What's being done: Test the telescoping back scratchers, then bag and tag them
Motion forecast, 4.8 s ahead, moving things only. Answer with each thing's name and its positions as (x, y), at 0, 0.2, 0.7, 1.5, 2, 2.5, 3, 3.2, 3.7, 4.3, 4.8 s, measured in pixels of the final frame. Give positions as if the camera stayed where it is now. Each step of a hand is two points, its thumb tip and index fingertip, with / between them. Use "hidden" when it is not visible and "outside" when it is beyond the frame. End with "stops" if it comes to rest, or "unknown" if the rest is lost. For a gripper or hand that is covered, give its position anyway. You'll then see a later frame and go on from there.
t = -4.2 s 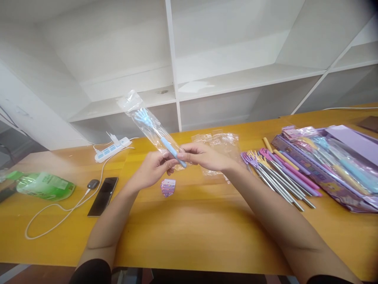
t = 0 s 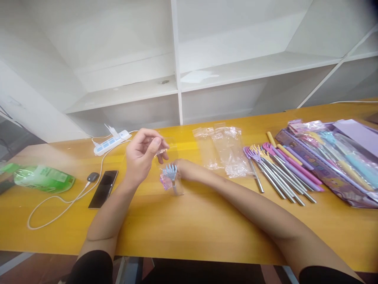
blue back scratcher in clear bag: (171, 171) (172, 171) (170, 172) (173, 173) (173, 176) (172, 175) (174, 174) (175, 174) (176, 175) (181, 160) (176, 160)
small purple printed tag: hidden hidden (194, 113) (168, 147) (168, 153) (167, 155) (168, 159) (168, 160) (171, 162) (182, 139) (177, 139)
left hand: (161, 139)/(160, 141) (161, 140)/(160, 141) (161, 139)/(161, 143) (161, 139)/(163, 152) (165, 139)/(173, 147) (165, 139)/(173, 150) (163, 140)/(173, 146) (161, 139)/(172, 146) (163, 141)/(175, 148) (181, 147)/(187, 152) (175, 146)/(182, 149)
right hand: (174, 175)/(174, 176) (175, 172)/(176, 175) (199, 124)/(198, 119) (185, 148)/(178, 146) (187, 149)/(172, 149) (188, 151)/(171, 153) (183, 158)/(172, 157) (183, 159)/(173, 159) (185, 156)/(174, 154) (193, 134)/(181, 135) (189, 142)/(174, 138)

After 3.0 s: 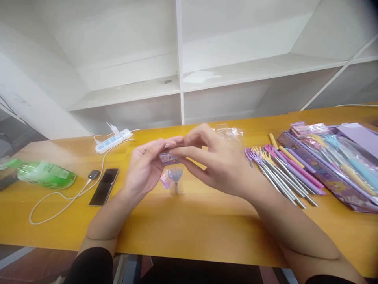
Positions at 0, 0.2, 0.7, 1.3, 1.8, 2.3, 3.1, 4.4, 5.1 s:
blue back scratcher in clear bag: (175, 174) (176, 173) (177, 174) (182, 160) (177, 159) (174, 158) (180, 162) (180, 161) (182, 163)
small purple printed tag: (169, 158) (170, 159) (173, 161) (183, 139) (178, 139) (176, 138) (185, 142) (190, 144) (189, 144)
left hand: (164, 139)/(175, 145) (163, 138)/(173, 145) (165, 140)/(176, 147) (182, 146)/(188, 151) (177, 146)/(183, 149) (172, 144)/(181, 158) (184, 149)/(187, 160) (189, 157)/(189, 172) (187, 152)/(187, 169)
right hand: (185, 158)/(173, 156) (184, 159)/(175, 158) (186, 156)/(175, 153) (194, 134)/(182, 134) (191, 142)/(175, 138) (191, 153)/(185, 148) (180, 144)/(189, 145) (181, 145)/(191, 155) (179, 150)/(187, 143)

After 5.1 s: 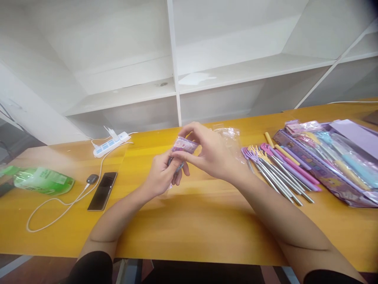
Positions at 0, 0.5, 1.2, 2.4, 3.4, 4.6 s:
blue back scratcher in clear bag: (179, 165) (174, 162) (175, 162) (179, 166) (178, 167) (177, 157)
small purple printed tag: (185, 146) (178, 142) (181, 144) (189, 146) (183, 144) (155, 135)
left hand: (183, 154)/(184, 170) (179, 151)/(181, 166) (180, 150)/(181, 165) (185, 155)/(185, 177) (179, 151)/(182, 170) (146, 146)/(162, 138)
right hand: (175, 152)/(183, 145) (183, 147)/(179, 139) (191, 136)/(182, 137) (172, 149)/(181, 154) (176, 148)/(176, 145) (192, 178)/(192, 176)

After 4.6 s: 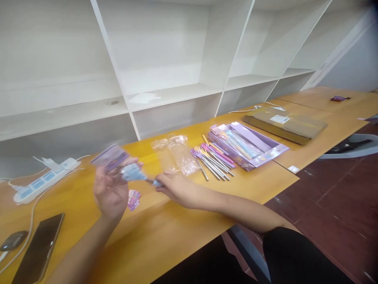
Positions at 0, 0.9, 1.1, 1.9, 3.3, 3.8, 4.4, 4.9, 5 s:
blue back scratcher in clear bag: (136, 173) (231, 147) (241, 144) (241, 144) hidden hidden hidden hidden hidden
purple claw with telescoping metal rod: hidden hidden hidden hidden (180, 116) (185, 118) (180, 126) (177, 129) (173, 126)
purple handle sleeve: hidden hidden hidden hidden (155, 170) (116, 162) (105, 164) (108, 165) (105, 163)
left hand: (100, 170)/(118, 158) (192, 211)/(197, 211) (192, 212)/(197, 212) (194, 218)/(199, 216) (159, 177)/(162, 178) (119, 174)/(128, 162) (108, 177)/(120, 160) (111, 177)/(123, 161) (107, 176)/(119, 160)

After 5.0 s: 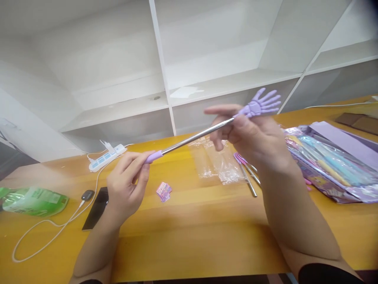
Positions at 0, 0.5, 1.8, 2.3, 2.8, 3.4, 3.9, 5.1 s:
purple claw with telescoping metal rod: (226, 122) (207, 139) (186, 158) (183, 161) (185, 161) (184, 161) (184, 161) (171, 156)
purple handle sleeve: (151, 158) (146, 167) (145, 179) (148, 180) (150, 179) (151, 179) (152, 179) (136, 166)
left hand: (147, 165)/(159, 152) (134, 170)/(145, 164) (127, 163)/(140, 170) (130, 166)/(143, 173) (134, 165)/(147, 174) (135, 166)/(147, 175) (136, 165)/(149, 172) (159, 162)/(159, 161)
right hand: (239, 110)/(211, 114) (226, 107)/(229, 132) (197, 134)/(206, 152) (195, 139)/(201, 156) (196, 139)/(201, 156) (194, 142)/(199, 158) (192, 141)/(198, 156) (175, 154)/(178, 156)

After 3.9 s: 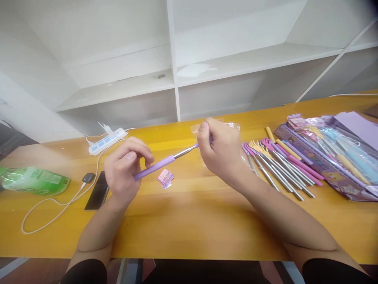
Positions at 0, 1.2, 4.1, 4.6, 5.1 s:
purple claw with telescoping metal rod: (193, 148) (176, 141) (240, 85) (192, 105) (200, 103)
purple handle sleeve: (154, 167) (135, 151) (35, 137) (80, 138) (81, 143)
left hand: (136, 150)/(151, 159) (162, 148)/(162, 146) (79, 129)/(78, 129) (118, 129)/(115, 129) (120, 132)/(119, 133)
right hand: (203, 124)/(209, 142) (181, 139)/(184, 142) outside (249, 90)/(250, 85) (266, 85)/(268, 79)

